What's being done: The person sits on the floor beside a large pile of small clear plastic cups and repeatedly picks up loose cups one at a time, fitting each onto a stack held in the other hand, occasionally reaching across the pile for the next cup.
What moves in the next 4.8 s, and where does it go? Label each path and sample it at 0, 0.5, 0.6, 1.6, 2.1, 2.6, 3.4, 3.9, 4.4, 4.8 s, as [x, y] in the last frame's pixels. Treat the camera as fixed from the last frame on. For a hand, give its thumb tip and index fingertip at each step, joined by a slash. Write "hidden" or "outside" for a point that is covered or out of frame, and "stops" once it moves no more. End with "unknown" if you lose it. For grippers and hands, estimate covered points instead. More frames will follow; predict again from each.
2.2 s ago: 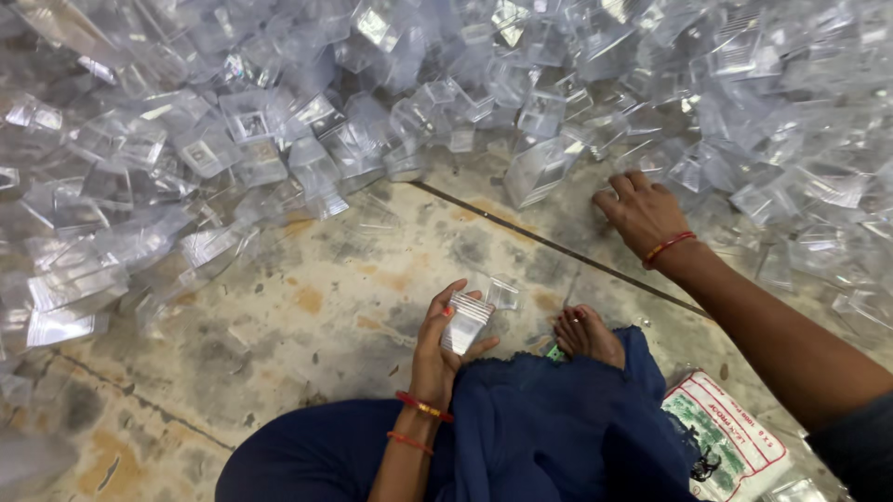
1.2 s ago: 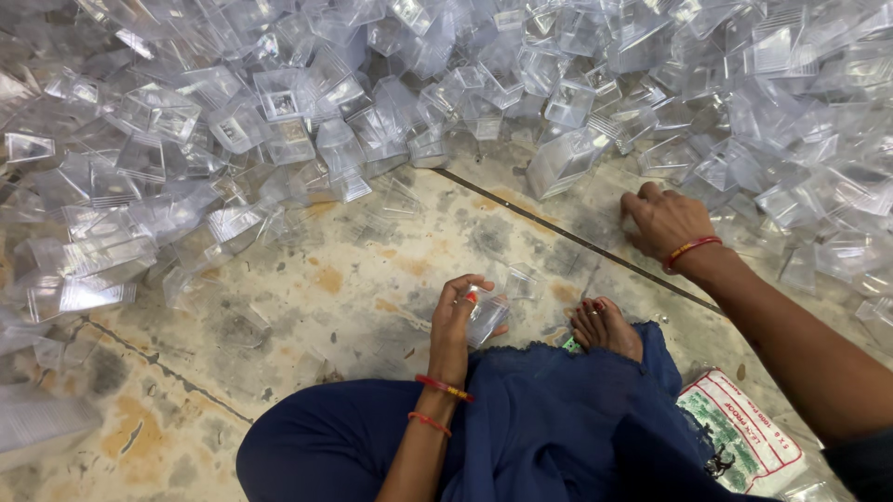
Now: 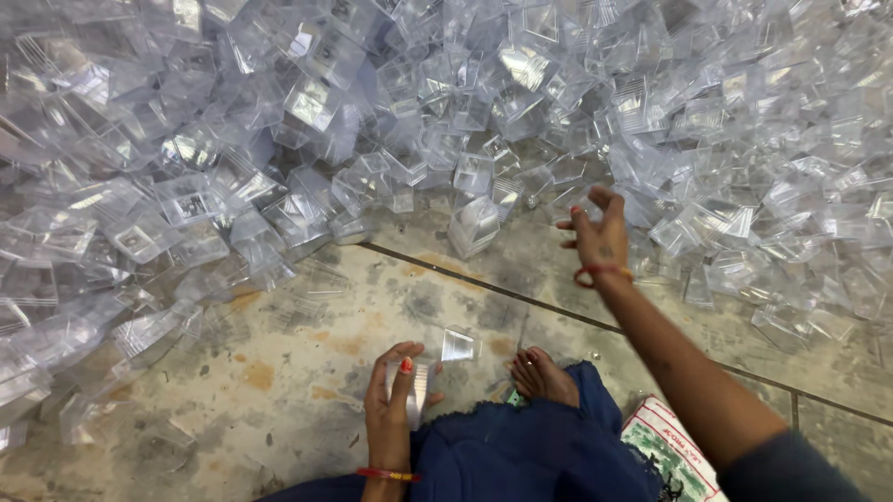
stack of clear plastic cups: [416, 390] [423, 391] [428, 393] [426, 403] [433, 391] [417, 399] [443, 403] [458, 394] [456, 406] [460, 410]
small clear plastic cup: hidden hidden hidden [518, 220] [518, 220] [520, 231] [455, 357] hidden hidden hidden
left hand: [405, 362]/[410, 343] [425, 369]/[425, 352] [436, 370]/[431, 348] [408, 362]/[428, 360] [438, 370]/[433, 340] [423, 367]/[426, 354] [461, 388]/[449, 371] [449, 376]/[449, 370] [438, 370]/[454, 375] [443, 374]/[455, 388]
right hand: [575, 205]/[594, 187] [538, 250]/[554, 219] [529, 258]/[539, 233] [538, 233]/[541, 199] [467, 360]/[455, 341] [535, 229]/[530, 225] [471, 369]/[458, 321] [478, 350]/[470, 349] [467, 360]/[465, 377] [468, 361]/[471, 382]

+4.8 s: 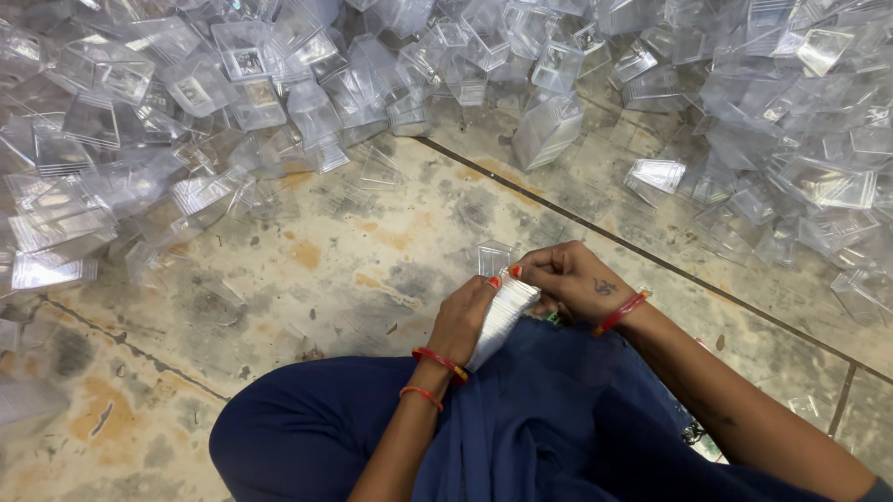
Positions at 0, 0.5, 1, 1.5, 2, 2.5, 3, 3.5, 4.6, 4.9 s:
stack of clear plastic cups: [501, 318] [499, 322] [501, 325] [503, 322] [503, 325] [491, 318] [485, 320] [491, 319] [478, 303] [475, 305]
small clear plastic cup: [654, 177] [654, 177] [654, 177] [654, 177] [654, 177] [654, 177] [654, 177] [654, 177] [580, 193] [564, 200]
small clear plastic cup: hidden hidden hidden hidden hidden hidden [600, 105] [552, 210] hidden hidden
left hand: [490, 280]/[497, 298] [489, 283]/[496, 300] [493, 286]/[496, 298] [496, 290]/[493, 298] [501, 292]/[496, 292] [486, 282]/[496, 265] [475, 278]/[498, 270] [493, 279]/[506, 264] [484, 273]/[482, 246] [481, 274]/[478, 248]
right hand: [518, 271]/[517, 293] [516, 276]/[513, 294] [515, 283]/[506, 291] [532, 283]/[524, 285] [527, 295]/[520, 289] [674, 121]/[676, 109] [619, 133]/[625, 123] [583, 196]/[564, 190] [613, 196]/[600, 181] [601, 193]/[582, 177]

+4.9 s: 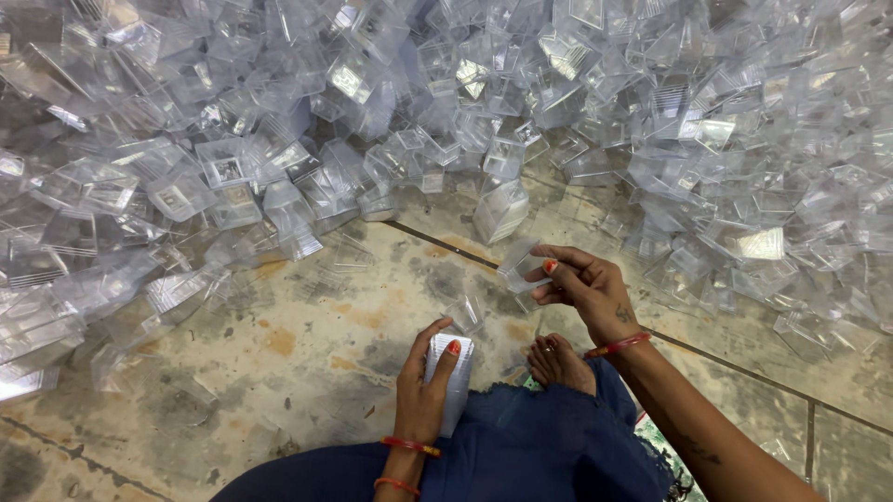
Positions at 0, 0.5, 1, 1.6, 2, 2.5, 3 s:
stack of clear plastic cups: [451, 379] [458, 379] [436, 366] [417, 363] [420, 365] [451, 369] [473, 370]
small clear plastic cup: [463, 314] [463, 314] [463, 314] [463, 314] [494, 299] [536, 271] [535, 271]
left hand: [453, 348]/[449, 322] [464, 349]/[455, 317] [438, 340]/[418, 306] [411, 331]/[393, 303] [421, 334]/[400, 305] [458, 351]/[435, 314] [480, 362]/[453, 313]
right hand: [554, 264]/[537, 250] [553, 268]/[531, 254] [547, 273]/[551, 259] [503, 312]/[504, 286] [494, 300]/[490, 292] [527, 278]/[531, 270] [506, 321]/[494, 327]

